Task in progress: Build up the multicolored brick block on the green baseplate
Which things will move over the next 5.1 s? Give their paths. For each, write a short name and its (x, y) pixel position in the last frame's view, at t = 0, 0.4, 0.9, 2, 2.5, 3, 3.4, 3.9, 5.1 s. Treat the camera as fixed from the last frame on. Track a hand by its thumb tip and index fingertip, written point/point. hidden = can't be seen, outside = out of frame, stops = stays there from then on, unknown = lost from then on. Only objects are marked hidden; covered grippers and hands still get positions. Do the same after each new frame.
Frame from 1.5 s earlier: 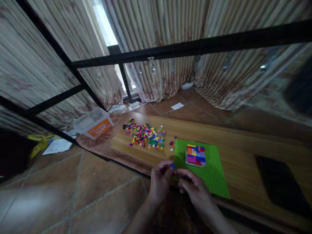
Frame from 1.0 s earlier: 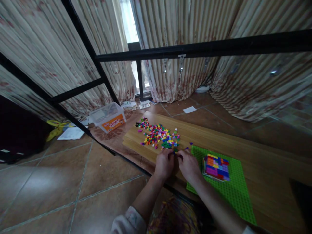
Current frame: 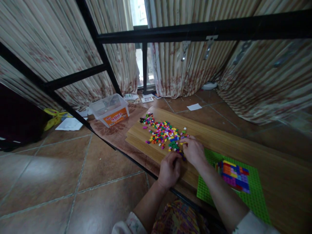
small white brick: hidden hidden hidden (258, 184) (253, 176) (244, 170) (241, 168) (246, 169) (245, 168)
left hand: (178, 161)/(183, 160) (173, 163)/(180, 165) (173, 163)/(179, 165) (175, 160)/(178, 161) (175, 160)/(178, 160) (176, 160)/(179, 161) stops
right hand: (185, 144)/(179, 143) (179, 147)/(178, 148) (176, 149)/(176, 150) (258, 187)/(253, 181) (255, 178)/(246, 172) (248, 173)/(239, 171) (242, 171)/(238, 169) (248, 174)/(245, 168) (244, 170)/(242, 163)

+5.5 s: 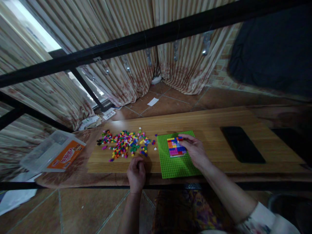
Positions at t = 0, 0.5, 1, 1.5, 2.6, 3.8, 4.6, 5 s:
small white brick: (155, 149) (155, 149) (155, 149) (156, 152) (178, 169) (181, 167) (180, 142) (180, 141)
left hand: (140, 163)/(143, 162) (140, 163)/(144, 163) (154, 153)/(155, 151) (157, 155)/(158, 155) (179, 172)/(182, 169) (181, 170)/(185, 168) (159, 162)/(161, 160) (159, 163)/(161, 161)
right hand: (179, 141)/(178, 136) (179, 141)/(178, 136) (192, 146)/(191, 144) (192, 151)/(190, 148) (182, 172)/(181, 169) (184, 169)/(180, 167) (182, 142)/(180, 142) (180, 142)/(181, 140)

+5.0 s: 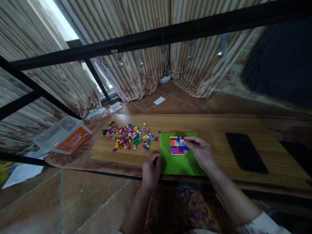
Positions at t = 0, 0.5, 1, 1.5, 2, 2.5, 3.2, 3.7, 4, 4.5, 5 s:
small white brick: hidden hidden hidden hidden hidden hidden (133, 150) (174, 165) (179, 168) (182, 163) (183, 164)
left hand: (159, 158)/(162, 157) (159, 159)/(162, 157) (159, 158)/(162, 157) (155, 157)/(156, 154) (135, 152)/(136, 148) (125, 152)/(126, 148) (133, 153)/(135, 152) (177, 167)/(176, 167) (184, 167)/(178, 166) (184, 166)/(181, 164) (186, 163)/(183, 164)
right hand: (183, 141)/(184, 139) (182, 141)/(185, 136) (182, 141)/(184, 136) (191, 144)/(192, 139) (198, 158)/(199, 153) (198, 159)/(199, 156) (195, 160)/(194, 157) (178, 171)/(172, 166) (180, 169)/(176, 168) (183, 166)/(180, 163) (185, 166)/(182, 164)

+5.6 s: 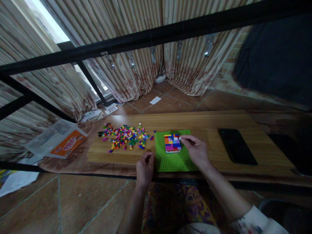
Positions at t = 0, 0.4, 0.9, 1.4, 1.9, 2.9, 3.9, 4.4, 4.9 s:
small blue brick: (141, 147) (141, 147) (141, 147) (141, 147) (141, 147) (163, 154) (176, 141) (173, 139) (176, 141)
left hand: (153, 156)/(154, 155) (153, 156)/(154, 156) (153, 156)/(155, 156) (154, 156)/(155, 156) (141, 153)/(141, 147) (164, 156)/(164, 152) (165, 150)/(166, 144) (164, 148)/(166, 143) (167, 150)/(172, 140)
right hand: (180, 138)/(180, 138) (178, 138)/(179, 137) (178, 138)/(179, 138) (178, 139)/(180, 138) (186, 147)/(187, 146) (179, 153)/(178, 150) (178, 141)/(175, 140) (174, 140)/(172, 141) (179, 139)/(179, 137)

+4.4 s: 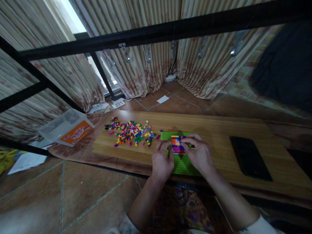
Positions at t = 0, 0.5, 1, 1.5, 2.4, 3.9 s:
left hand: (171, 150)/(174, 144) (174, 151)/(180, 142) (176, 153)/(180, 141) (178, 152)/(180, 142) (137, 155)/(138, 149) (163, 149)/(166, 146)
right hand: (183, 142)/(179, 143) (188, 142)/(187, 140) (183, 139)/(185, 138) (182, 139)/(185, 136) (196, 153)/(197, 152) (197, 156)/(194, 154)

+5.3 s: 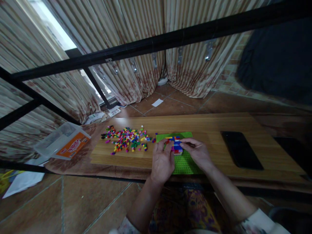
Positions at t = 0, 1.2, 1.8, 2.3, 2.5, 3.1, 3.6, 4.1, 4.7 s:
left hand: (171, 152)/(174, 142) (177, 153)/(179, 144) (152, 171)/(154, 160) (156, 176)/(157, 163) (162, 176)/(158, 163) (161, 170)/(158, 161) (161, 171)/(158, 160) (143, 150)/(143, 146) (147, 142)/(149, 141)
right hand: (180, 144)/(180, 142) (179, 143)/(180, 142) (187, 160)/(185, 158) (195, 161)/(194, 154) (194, 161)/(193, 153) (189, 169)/(191, 154) (192, 170)/(191, 157) (196, 174)/(194, 160) (194, 173)/(193, 160)

